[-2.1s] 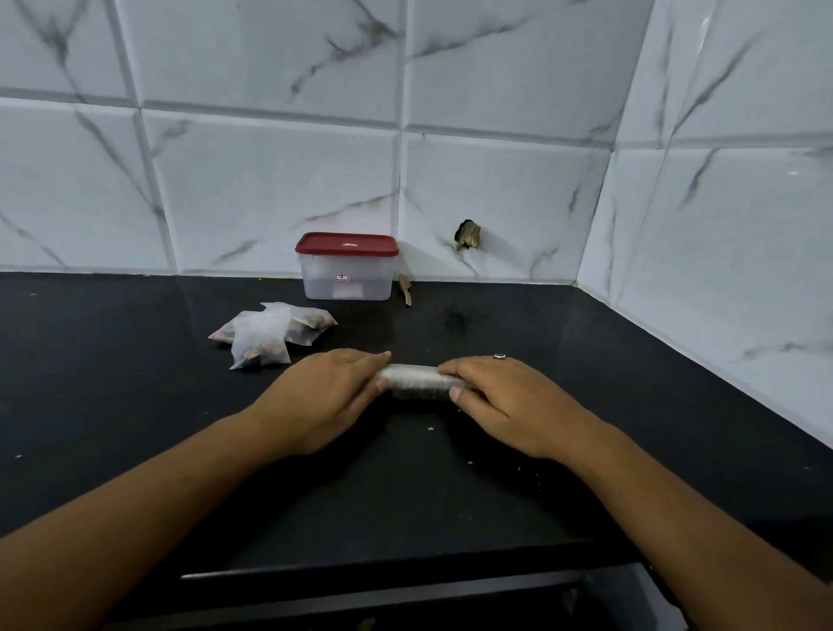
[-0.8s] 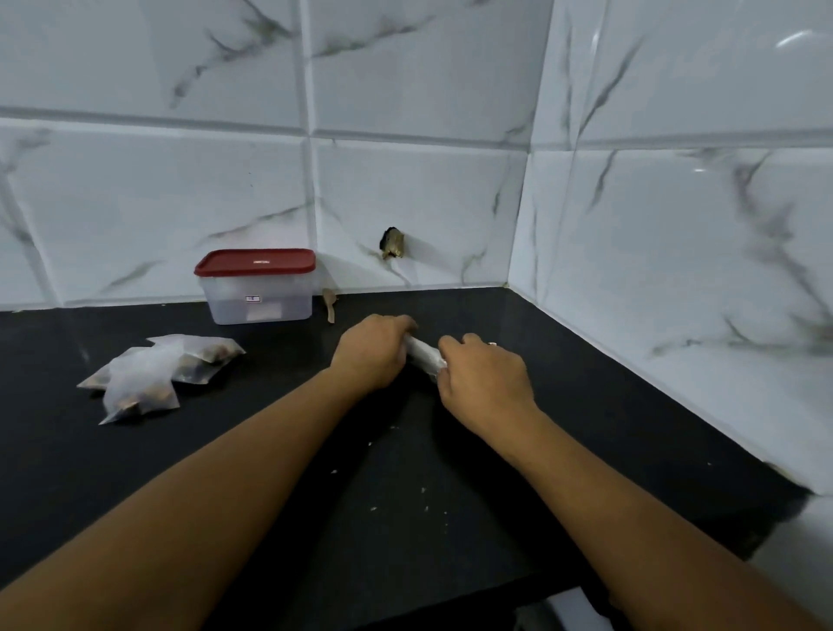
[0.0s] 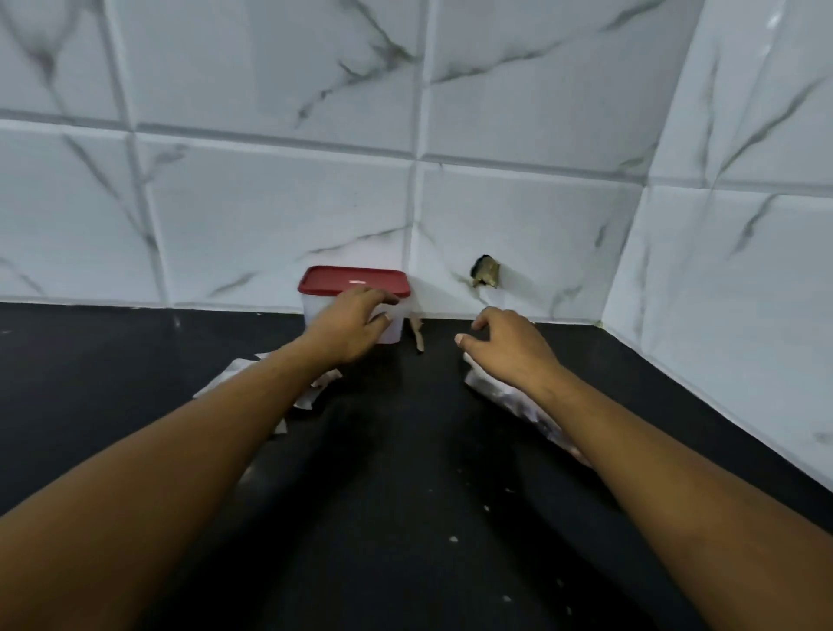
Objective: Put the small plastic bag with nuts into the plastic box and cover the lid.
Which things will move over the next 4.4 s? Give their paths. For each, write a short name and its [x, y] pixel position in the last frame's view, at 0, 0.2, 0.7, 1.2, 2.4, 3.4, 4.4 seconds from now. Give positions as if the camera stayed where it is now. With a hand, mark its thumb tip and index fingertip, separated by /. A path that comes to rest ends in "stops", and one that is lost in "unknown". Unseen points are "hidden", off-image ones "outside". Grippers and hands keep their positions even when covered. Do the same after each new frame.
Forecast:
clear plastic box: [357, 316] [352, 313] [348, 309] [397, 352] [401, 411] [403, 403] [397, 411]
red plastic lid: [355, 281] [351, 278] [347, 275] [397, 304] [424, 359] [430, 355] [414, 345]
left hand: [390, 315]/[395, 300] [319, 284]/[313, 272] [312, 262]/[314, 279] [344, 277]/[345, 309] [458, 409]/[440, 309] [460, 377]/[448, 337] [451, 353]/[446, 339]
right hand: [455, 335]/[472, 327] [406, 289]/[424, 283] [394, 267]/[393, 279] [456, 291]/[450, 311] [475, 387]/[461, 363] [464, 366]/[476, 360] [480, 375]/[469, 323]

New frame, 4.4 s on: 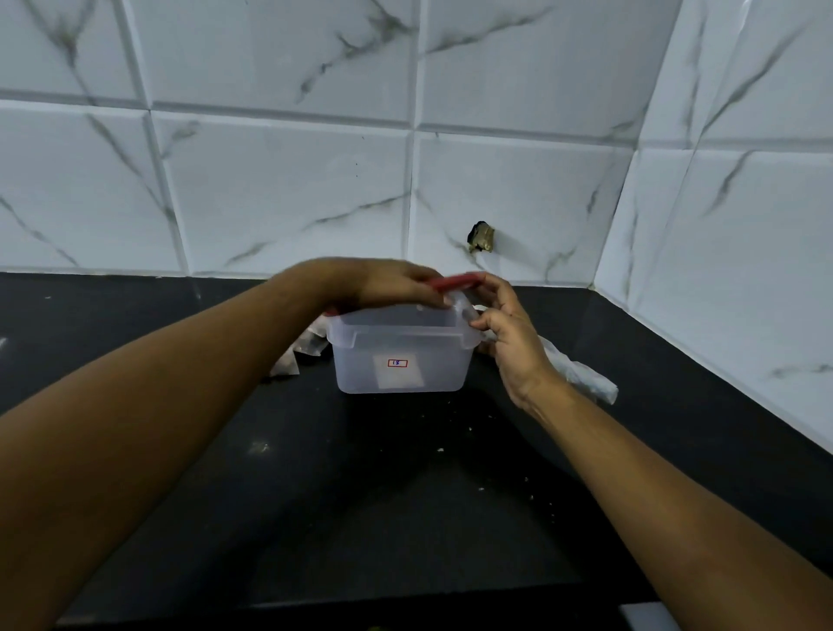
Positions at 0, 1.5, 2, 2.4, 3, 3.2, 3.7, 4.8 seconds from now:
long rolled plastic bag of nuts: [557, 364] [557, 364] [557, 364] [557, 364] [539, 360] [546, 337] [440, 252] [406, 363]
red plastic lid: [414, 289] [142, 412] [154, 440] stops
left hand: [449, 303]/[447, 294] [130, 364]/[133, 366] [205, 335]/[210, 311] [476, 282]/[494, 272] [488, 330]/[506, 326] [509, 307]/[528, 298] [404, 235]/[405, 225] [377, 332]/[369, 328]
right hand: [477, 324]/[466, 277] [263, 293]/[270, 287] [310, 263]/[314, 255] [513, 291]/[517, 285] [556, 367]/[565, 377] [578, 351]/[586, 359] [493, 255]/[501, 262] [409, 321]/[440, 319]

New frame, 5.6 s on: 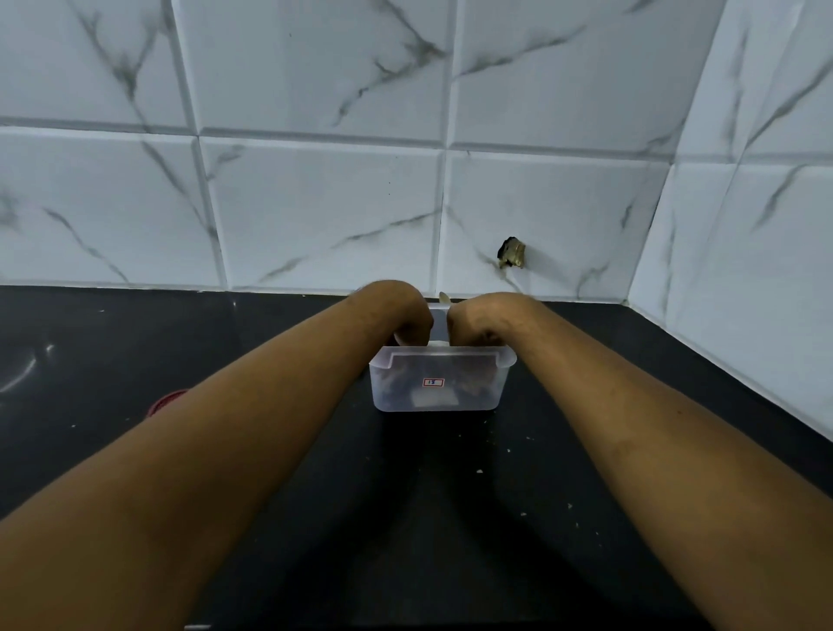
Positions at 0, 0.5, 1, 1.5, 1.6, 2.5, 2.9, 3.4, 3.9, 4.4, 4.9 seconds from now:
small plastic bag of nuts: [345, 346] [345, 346] [345, 346] [346, 351] [347, 346] [388, 274] [443, 321] [464, 360] hidden hidden hidden
small plastic bag of nuts: [307, 361] [307, 361] [307, 361] [310, 364] [309, 359] [299, 330] [334, 264] [422, 324] [419, 345] [427, 354] hidden
left hand: [409, 357]/[404, 347] [354, 280]/[363, 286] [290, 333]/[283, 333] [306, 356]/[304, 344] [304, 346]/[299, 340] [284, 304]/[292, 315] [323, 234]/[332, 241] [405, 303]/[418, 299] [405, 332]/[412, 318] [419, 353]/[418, 353] [412, 340]/[420, 348]
right hand: [461, 342]/[465, 348] [445, 275]/[441, 284] [342, 304]/[346, 306] [347, 351]/[348, 344] [347, 341]/[345, 336] [405, 276]/[397, 266] [469, 323]/[463, 318] [481, 280]/[468, 281] [443, 345]/[450, 330] [466, 316]/[463, 319] [459, 340]/[452, 342]

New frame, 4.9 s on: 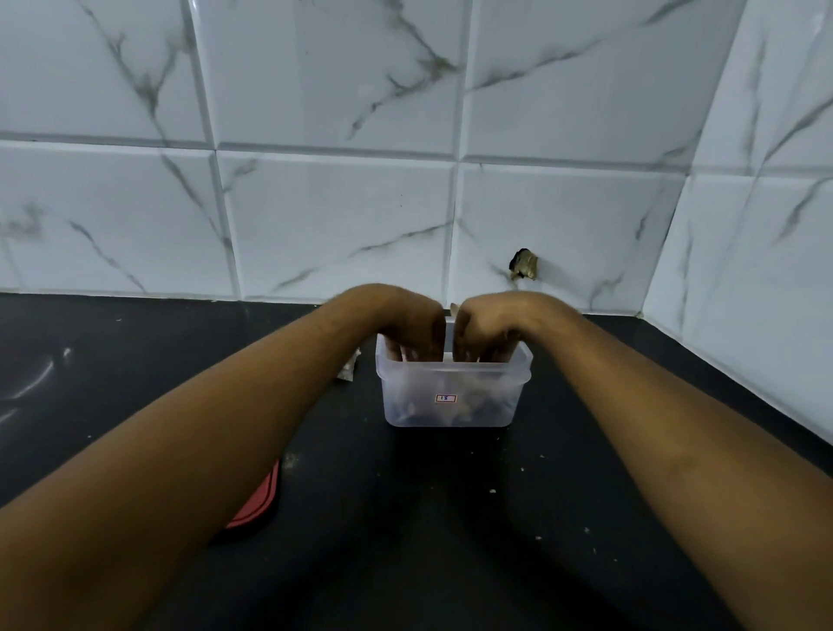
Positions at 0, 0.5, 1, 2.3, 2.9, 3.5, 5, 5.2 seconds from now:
small plastic bag of nuts: [307, 344] [307, 344] [322, 326] [468, 346] [464, 350] hidden hidden hidden
small plastic bag of nuts: [349, 367] [349, 367] [349, 367] [339, 360] [404, 295] [431, 335] [432, 361] hidden
small plastic bag of nuts: [298, 368] [298, 368] [298, 368] [298, 368] [298, 368] [298, 368] [440, 297] [463, 335]
left hand: [424, 354]/[432, 362] [320, 325]/[326, 327] [315, 327]/[311, 320] [342, 343]/[334, 336] [403, 272]/[399, 263] [356, 299]/[360, 297] [434, 272]/[428, 283] [440, 327]/[442, 333]
right hand: [472, 354]/[464, 357] [384, 307]/[378, 307] [336, 332]/[336, 308] [487, 338]/[471, 317] [461, 299]/[447, 303] [448, 340]/[439, 322] [445, 300]/[452, 287] [468, 342]/[483, 337]

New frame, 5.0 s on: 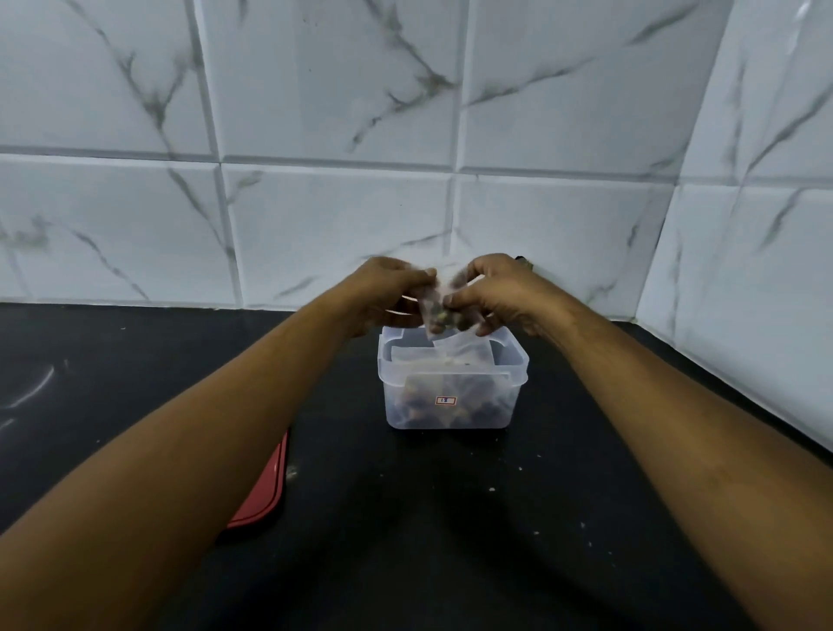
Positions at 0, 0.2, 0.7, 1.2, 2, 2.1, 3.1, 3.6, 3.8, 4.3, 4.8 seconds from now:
red plastic lid: [263, 484] [263, 484] [263, 484] [263, 484] [263, 484] [263, 484] [220, 465] [228, 378] [273, 298] [458, 259] [454, 328]
small plastic bag of nuts: [442, 303] [465, 340] [458, 357] [446, 371] hidden hidden hidden hidden hidden hidden hidden
left hand: [437, 279]/[431, 289] [443, 332]/[445, 337] [433, 335]/[434, 312] [417, 336]/[422, 333] [430, 370]/[436, 358] [428, 363]/[438, 357] [189, 441]/[143, 452] [192, 392]/[213, 384] [254, 346]/[274, 344] [406, 230]/[399, 173] [395, 327]/[398, 327]
right hand: [448, 305]/[454, 293] [470, 346]/[484, 341] [474, 342]/[462, 338] [455, 374]/[435, 365] [463, 375]/[441, 358] [467, 373]/[445, 359] [277, 440]/[297, 435] [279, 359]/[267, 343] [320, 273]/[314, 265] [451, 226]/[457, 188] [527, 318]/[512, 315]

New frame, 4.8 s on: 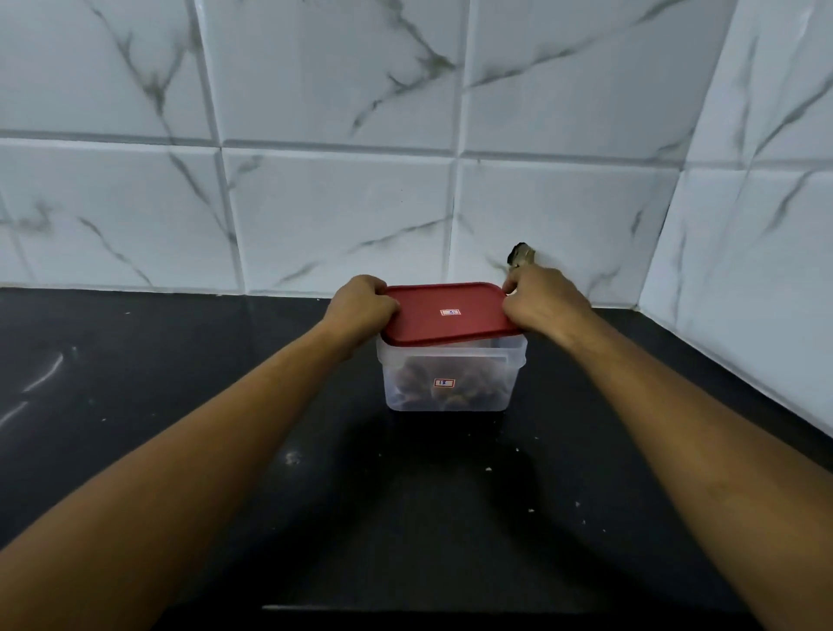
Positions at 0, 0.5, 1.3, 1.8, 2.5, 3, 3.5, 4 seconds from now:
clear plastic box: [450, 371] [450, 371] [449, 372] [450, 377] [447, 380] [445, 378] [446, 384] [407, 365]
red plastic lid: [449, 312] [449, 325] [450, 327] [450, 328] [447, 330] [446, 329] [446, 331] [411, 316]
left hand: [390, 312]/[394, 312] [387, 310]/[401, 311] [395, 308]/[398, 311] [393, 301]/[404, 297] [438, 302]/[414, 299] [423, 318]/[416, 312] [434, 321]/[422, 343] [378, 342]/[391, 309]
right hand: [521, 303]/[507, 301] [512, 314]/[511, 311] [499, 309]/[490, 315] [502, 312]/[481, 305] [468, 312]/[472, 305] [466, 301]/[474, 334] [448, 362]/[455, 325] [427, 344]/[433, 314]

